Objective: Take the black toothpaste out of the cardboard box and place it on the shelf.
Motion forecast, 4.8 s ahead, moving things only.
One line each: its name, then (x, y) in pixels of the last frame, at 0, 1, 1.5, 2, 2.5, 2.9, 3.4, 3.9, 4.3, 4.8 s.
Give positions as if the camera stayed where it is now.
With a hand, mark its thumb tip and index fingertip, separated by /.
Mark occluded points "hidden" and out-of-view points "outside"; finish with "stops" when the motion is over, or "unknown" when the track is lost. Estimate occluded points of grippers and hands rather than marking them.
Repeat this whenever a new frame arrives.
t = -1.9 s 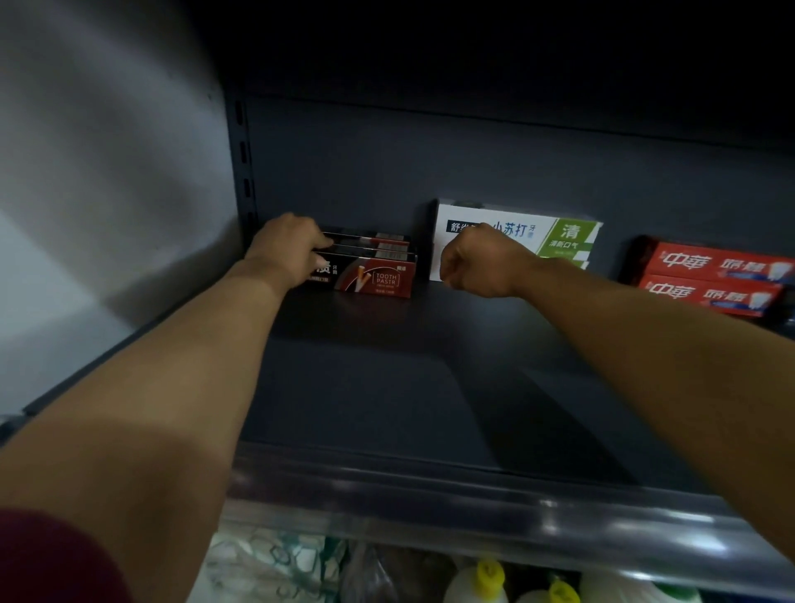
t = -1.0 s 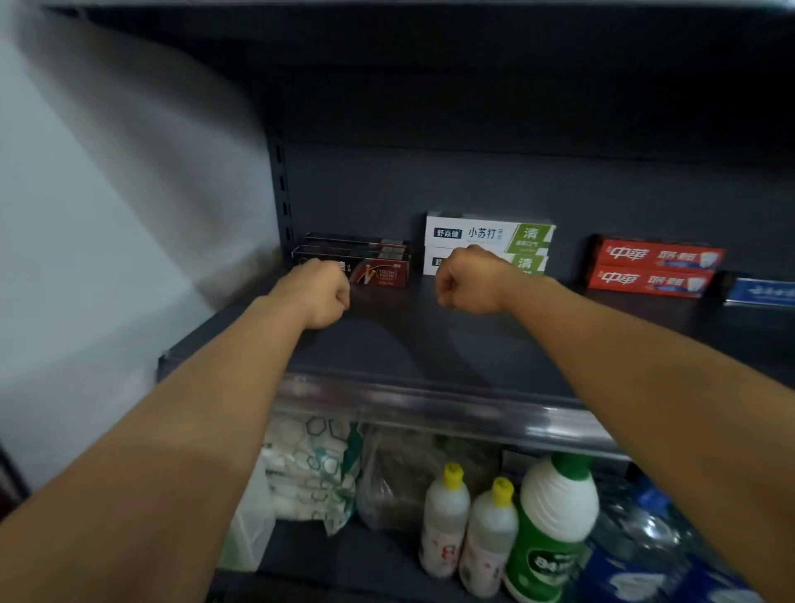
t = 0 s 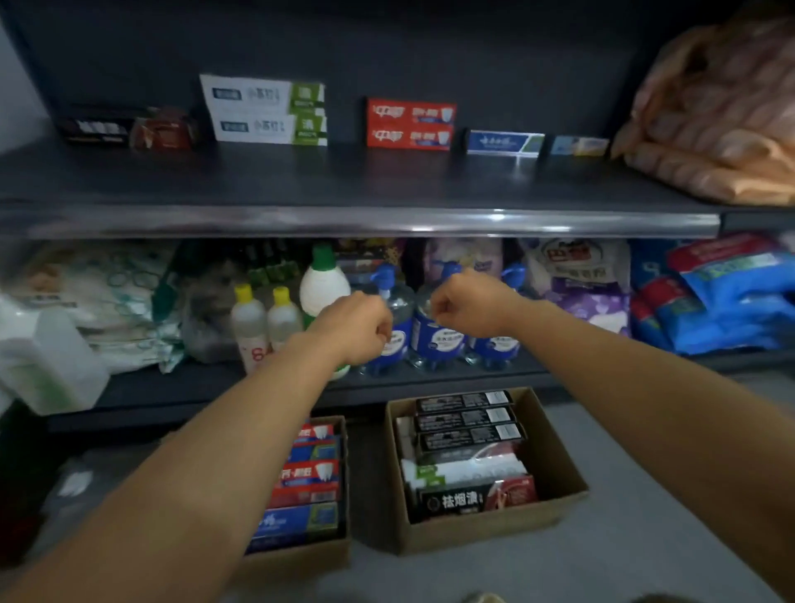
black toothpaste box: (470, 439) (470, 439) (466, 450) (516, 402) (520, 381) (516, 386) (520, 379) (477, 315) (324, 195) (134, 111)
black toothpaste box: (466, 419) (466, 419) (466, 419) (466, 419) (466, 419) (468, 426) (469, 434) (392, 375) (214, 282) (9, 179)
left hand: (380, 334)/(389, 338) (448, 442)/(454, 447) (446, 436)/(451, 438) (460, 434)/(465, 436) (459, 429)/(465, 411) (458, 446)/(461, 413) (461, 441)/(463, 421) (377, 381)/(390, 354) (168, 286)/(203, 253) outside
right hand: (444, 314)/(442, 322) (487, 450)/(476, 420) (486, 456)/(478, 432) (525, 412)/(530, 397) (526, 388)/(534, 376) (520, 392)/(528, 378) (524, 386)/(533, 373) (484, 322)/(491, 303) (334, 200)/(341, 177) (132, 111)/(147, 91)

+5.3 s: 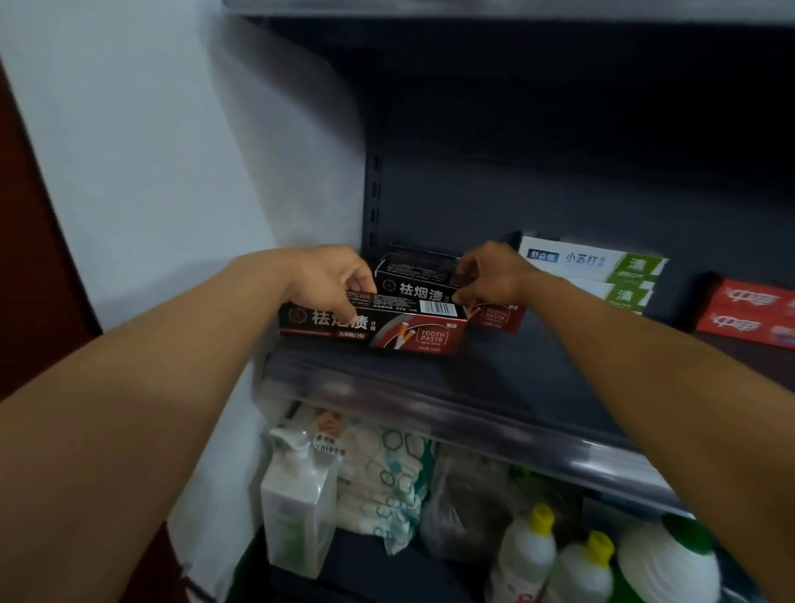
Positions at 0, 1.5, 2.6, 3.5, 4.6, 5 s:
black toothpaste box: (447, 296) (437, 278) (437, 278) (437, 278) hidden hidden
black toothpaste box: (373, 323) (409, 309) (435, 300) (428, 294) stops
left hand: (354, 321)/(374, 299) (393, 305)/(412, 280) (424, 290)/(438, 271) (539, 416)/(558, 428) outside outside
right hand: (453, 301)/(458, 281) (495, 290)/(493, 284) (523, 311)/(517, 311) (686, 463)/(671, 468) outside outside

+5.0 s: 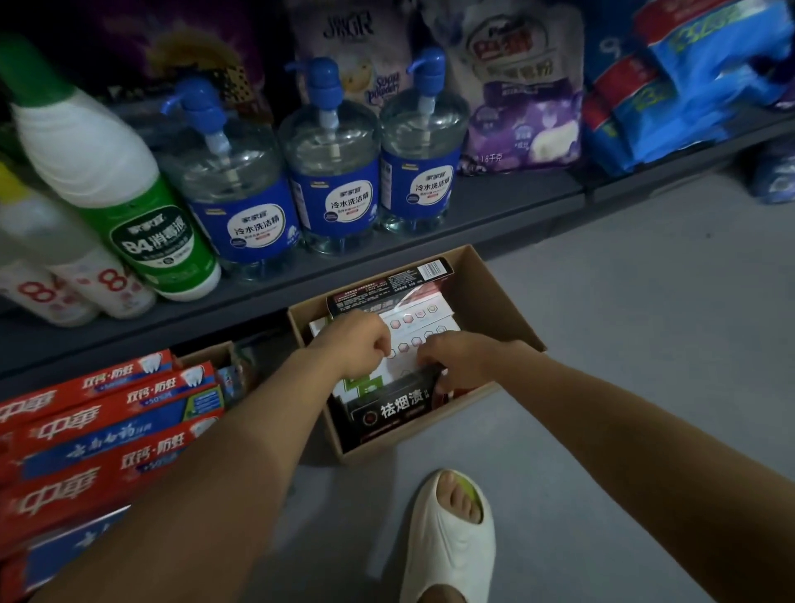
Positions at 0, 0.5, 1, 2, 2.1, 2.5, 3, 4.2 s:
black toothpaste box: (416, 398) (459, 349) (472, 260) (456, 216) (442, 193) outside hidden outside
black toothpaste box: (389, 287) (389, 287) (393, 287) (389, 297) (373, 286) outside hidden hidden
left hand: (378, 350)/(390, 352) (372, 320)/(385, 318) (378, 298)/(388, 275) (383, 306)/(391, 276) (361, 295)/(371, 257) outside unknown
right hand: (438, 388)/(422, 370) (474, 342)/(465, 326) (480, 267)/(486, 250) (476, 223)/(478, 198) (464, 205)/(468, 174) outside unknown

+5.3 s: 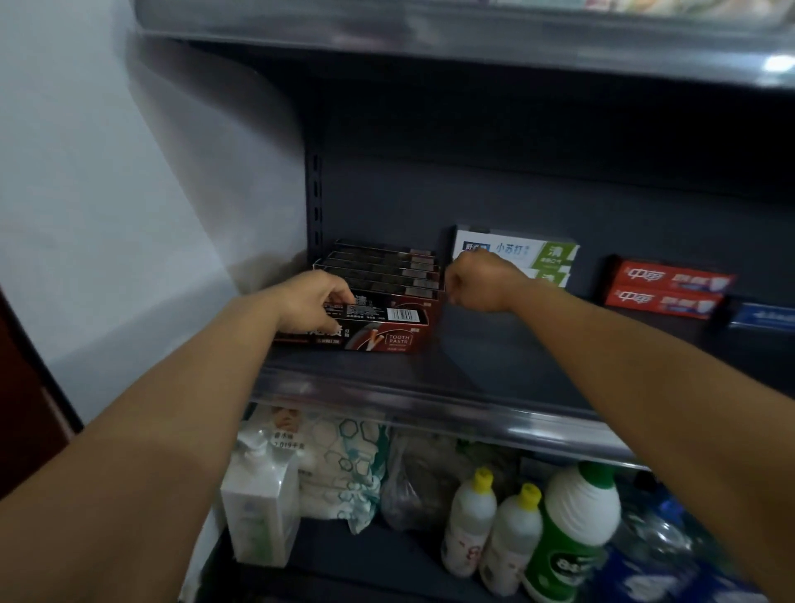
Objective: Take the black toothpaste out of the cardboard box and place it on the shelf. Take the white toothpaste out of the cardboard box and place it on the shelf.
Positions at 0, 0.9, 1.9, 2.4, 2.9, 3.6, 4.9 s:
black toothpaste box: (353, 327) (368, 315) (376, 317) stops
left hand: (335, 333)/(352, 305) (352, 309)/(373, 282) (668, 526)/(668, 505) outside outside outside outside
right hand: (457, 292)/(453, 296) (488, 328)/(481, 335) (751, 523)/(731, 522) outside outside outside outside

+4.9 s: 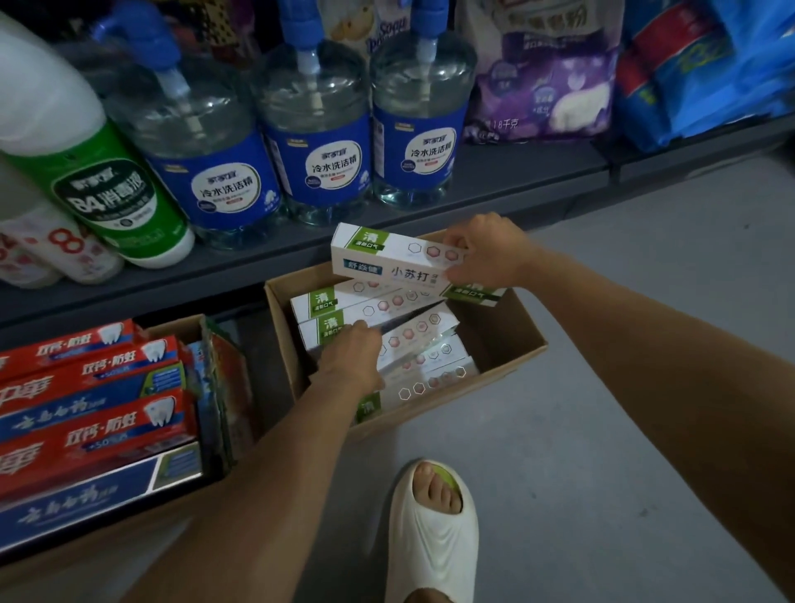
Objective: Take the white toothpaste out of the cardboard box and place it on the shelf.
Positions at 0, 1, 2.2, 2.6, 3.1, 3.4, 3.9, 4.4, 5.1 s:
white and green toothpaste box: (420, 265) outside hidden outside outside outside outside outside outside
white and green toothpaste box: (391, 346) (246, 200) hidden hidden hidden hidden hidden outside outside
left hand: (378, 376)/(373, 342) (198, 254)/(212, 169) unknown
right hand: (446, 271)/(441, 251) outside unknown

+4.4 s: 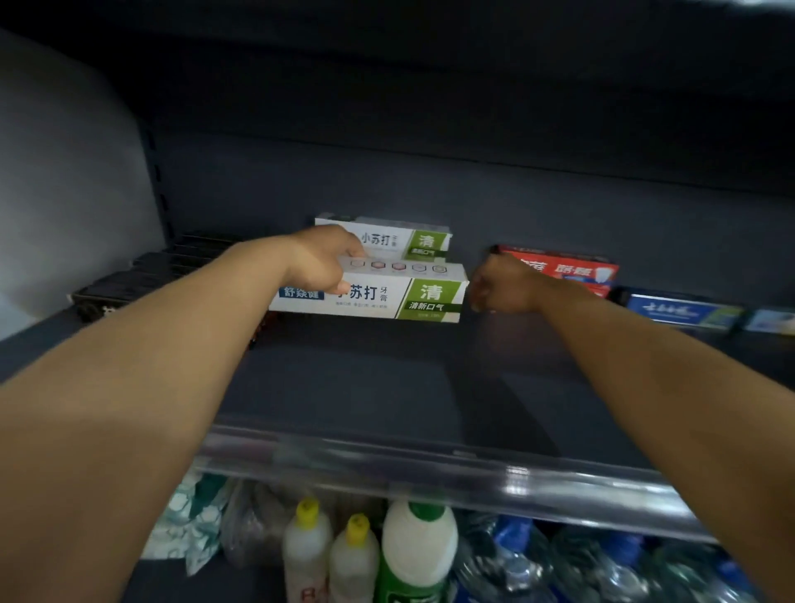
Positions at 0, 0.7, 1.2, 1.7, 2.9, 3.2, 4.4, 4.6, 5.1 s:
white and green toothpaste box: (366, 288) (388, 308) (375, 290) (377, 291) (386, 310) (386, 310) hidden hidden hidden
left hand: (344, 284)/(362, 250) (361, 303)/(380, 286) (353, 281)/(366, 259) (354, 280)/(369, 263) (380, 371)/(397, 383) (466, 506)/(490, 513) outside outside outside
right hand: (478, 306)/(484, 310) (508, 316)/(500, 321) (493, 315)/(486, 321) (483, 316)/(477, 321) (510, 378)/(502, 388) (588, 494)/(578, 504) outside outside outside

